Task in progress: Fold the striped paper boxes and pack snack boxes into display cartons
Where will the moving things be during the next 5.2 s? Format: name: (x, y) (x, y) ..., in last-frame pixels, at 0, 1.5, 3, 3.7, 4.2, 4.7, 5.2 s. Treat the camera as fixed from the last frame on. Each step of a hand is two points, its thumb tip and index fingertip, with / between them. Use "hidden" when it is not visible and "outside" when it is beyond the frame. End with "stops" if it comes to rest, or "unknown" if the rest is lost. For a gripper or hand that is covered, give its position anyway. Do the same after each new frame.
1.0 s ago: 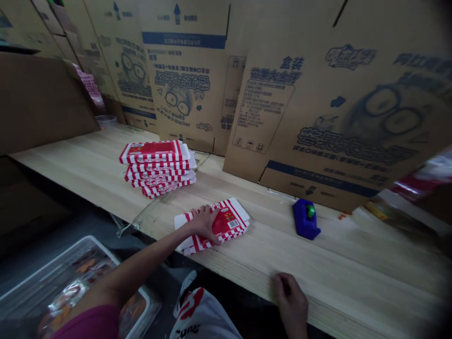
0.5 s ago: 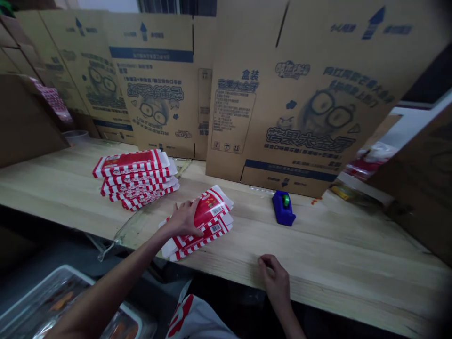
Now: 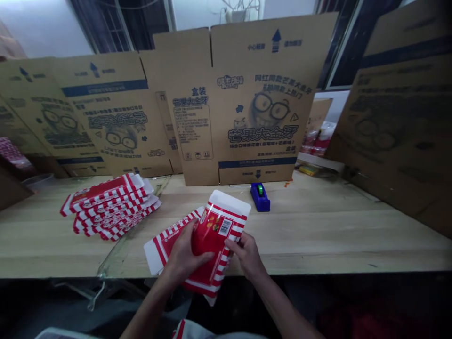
red and white striped paper box: (214, 243) (240, 292) (247, 293) (249, 293) (248, 294) (246, 290) (244, 285)
left hand: (212, 252)/(200, 222) (228, 250)/(230, 252) (235, 240)/(225, 253) (235, 250)/(236, 256) (233, 256)/(236, 258) (233, 255)/(236, 254) (232, 254)/(234, 254)
right hand: (225, 240)/(224, 234) (256, 248)/(256, 253) (249, 246)/(250, 251) (253, 251)/(257, 253) (258, 262)/(255, 259) (267, 196)/(268, 201) (265, 195)/(265, 199)

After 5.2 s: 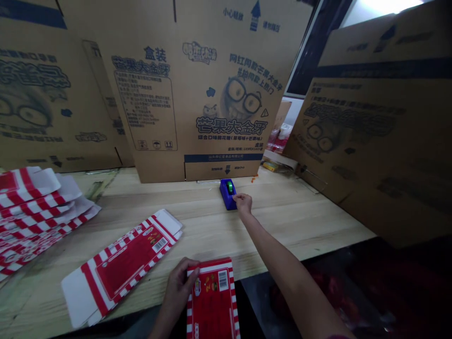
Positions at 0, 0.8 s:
right hand: (234, 192)/(234, 195) (239, 206)/(239, 211)

